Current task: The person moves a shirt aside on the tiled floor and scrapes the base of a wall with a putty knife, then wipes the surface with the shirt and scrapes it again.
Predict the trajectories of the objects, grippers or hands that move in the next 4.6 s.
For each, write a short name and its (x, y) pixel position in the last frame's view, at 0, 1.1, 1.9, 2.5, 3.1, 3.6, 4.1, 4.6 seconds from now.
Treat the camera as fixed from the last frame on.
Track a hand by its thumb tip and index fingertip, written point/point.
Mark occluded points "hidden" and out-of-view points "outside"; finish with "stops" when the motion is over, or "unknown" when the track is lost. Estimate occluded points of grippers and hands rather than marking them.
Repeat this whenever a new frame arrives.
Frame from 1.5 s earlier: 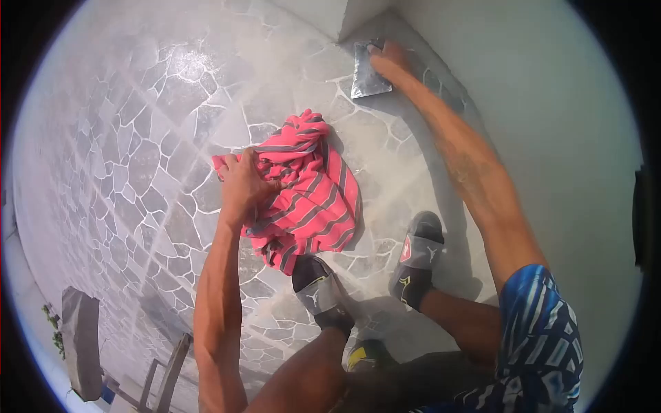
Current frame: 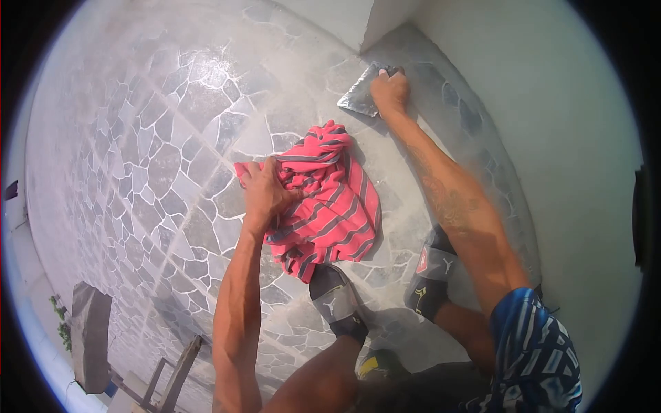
metal putty knife: (364, 93) (344, 78) (361, 73) (376, 83) (391, 94) (507, 176) (473, 197) (471, 201)
left hand: (302, 194)/(278, 165) (300, 195)/(275, 166) (301, 195)/(275, 165) (299, 195)/(275, 167) (301, 196)/(276, 165) (301, 196)/(279, 163) (305, 202)/(273, 184) (303, 209)/(268, 195)
right hand: (380, 72)/(388, 72) (349, 87)/(347, 83) (366, 87)/(362, 80) (339, 70)/(340, 66) (390, 101)/(397, 91) (503, 165)/(501, 154) (471, 201)/(475, 194) (470, 208)/(473, 196)

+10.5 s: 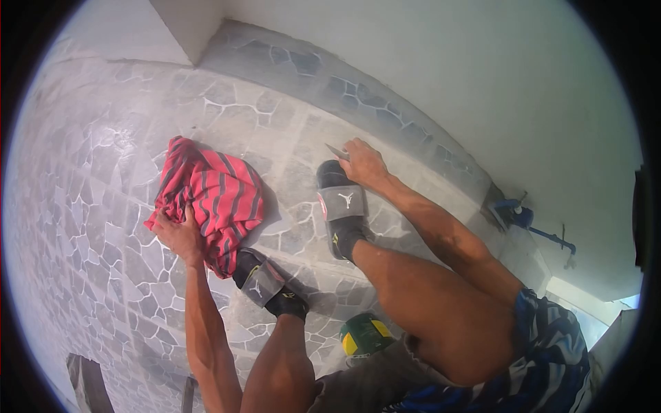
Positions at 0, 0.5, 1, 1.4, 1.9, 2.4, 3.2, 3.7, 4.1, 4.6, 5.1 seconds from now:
green and yellow can: (366, 337) (366, 337) (366, 337) (366, 337) (366, 337) (366, 337) (366, 337) (366, 337) (366, 337) (365, 335) (371, 310)
left hand: (188, 205)/(163, 207) (188, 205)/(163, 208) (189, 206)/(163, 208) (188, 206)/(162, 209) (188, 205)/(162, 209) (187, 206)/(161, 209) (187, 206)/(162, 210) (188, 206)/(161, 209) (195, 263)/(167, 260) (290, 344)/(286, 344) (282, 313)/(278, 314)
right hand: (341, 161)/(346, 149) (342, 160)/(347, 151) (342, 160)/(347, 152) (342, 159)/(347, 150) (341, 159)/(347, 150) (343, 159)/(347, 150) (343, 159)/(348, 150) (342, 159)/(347, 150) (349, 160)/(351, 154) (427, 284)/(429, 270) (418, 235)/(418, 205)

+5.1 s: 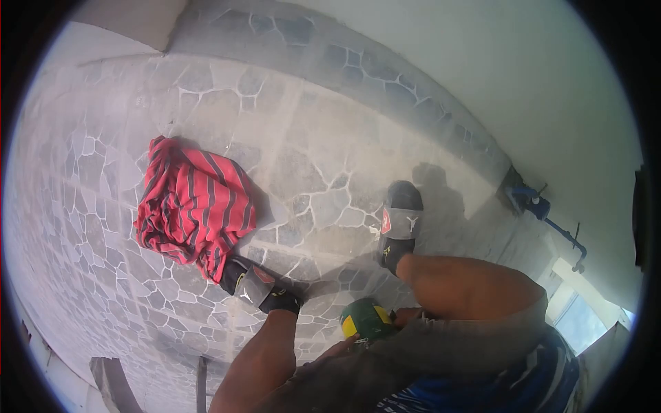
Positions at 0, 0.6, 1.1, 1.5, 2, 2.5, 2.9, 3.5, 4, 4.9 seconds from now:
pink striped shirt: (194, 204) (194, 204) (194, 204) (194, 204) (194, 204) (194, 204) (134, 228) (101, 270) (120, 220) (121, 216)
metal putty knife: hidden hidden hidden hidden hidden hidden hidden hidden (292, 54) (266, 22)
green and yellow can: (367, 321) (340, 305) hidden hidden hidden hidden hidden hidden (345, 293) (345, 293)
left hand: (284, 299)/(281, 299) (261, 309)/(260, 308) (256, 319)/(256, 317) (256, 324)/(256, 321) (252, 326)/(253, 323) (233, 323)/(235, 319) (117, 298)/(118, 287) (88, 311)/(84, 296) (145, 218)/(135, 212) (155, 188)/(142, 197)
right hand: (410, 321)/(424, 258) (407, 247)/(416, 221) (411, 256)/(419, 235) (418, 271)/(424, 252) (394, 253)/(397, 231) (350, 216)/(351, 195) (413, 249)/(411, 232) (416, 198)/(409, 179) (319, 70)/(312, 59) (280, 26)/(278, 21)

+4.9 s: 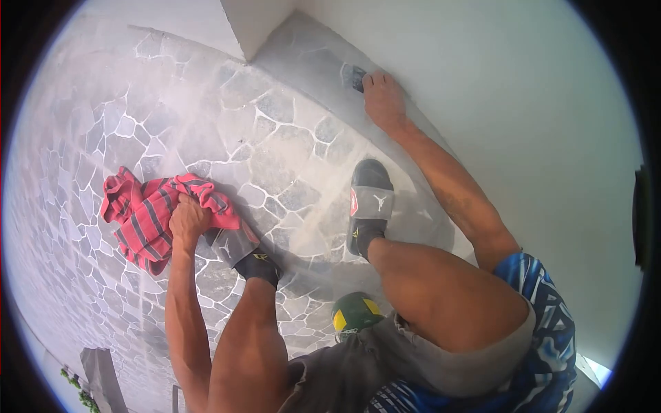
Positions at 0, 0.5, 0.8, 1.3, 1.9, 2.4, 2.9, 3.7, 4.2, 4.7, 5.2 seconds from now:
metal putty knife: (358, 80) (358, 89) (361, 89) (364, 69) (333, 51) (308, 54) (292, 43) (299, 54) (320, 45) (343, 51) (335, 51)
right hand: (370, 90)/(368, 83) (371, 98)/(369, 90) (373, 93)/(371, 87) (370, 85)/(369, 78) (345, 70)/(344, 64) (325, 56)/(323, 49) (310, 46)/(308, 39) (316, 59)/(317, 53) (332, 62)/(332, 56) (351, 71)/(351, 66) (340, 76)/(339, 62)

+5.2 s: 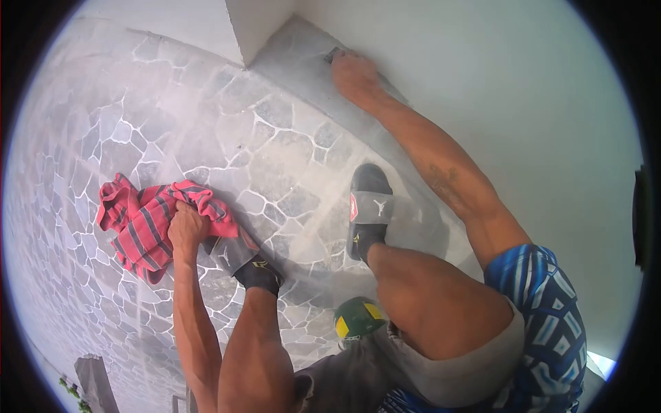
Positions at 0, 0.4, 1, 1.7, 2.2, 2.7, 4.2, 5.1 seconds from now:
metal putty knife: (334, 56) (330, 54) (334, 59) (324, 57) (317, 63) (304, 38) (343, 82) (344, 80)
right hand: (339, 81)/(338, 67) (335, 74)/(334, 69) (344, 75)/(344, 69) (335, 75)/(335, 68) (332, 69)/(333, 63) (321, 53)/(319, 49) (357, 87)/(352, 77) (358, 86)/(354, 78)

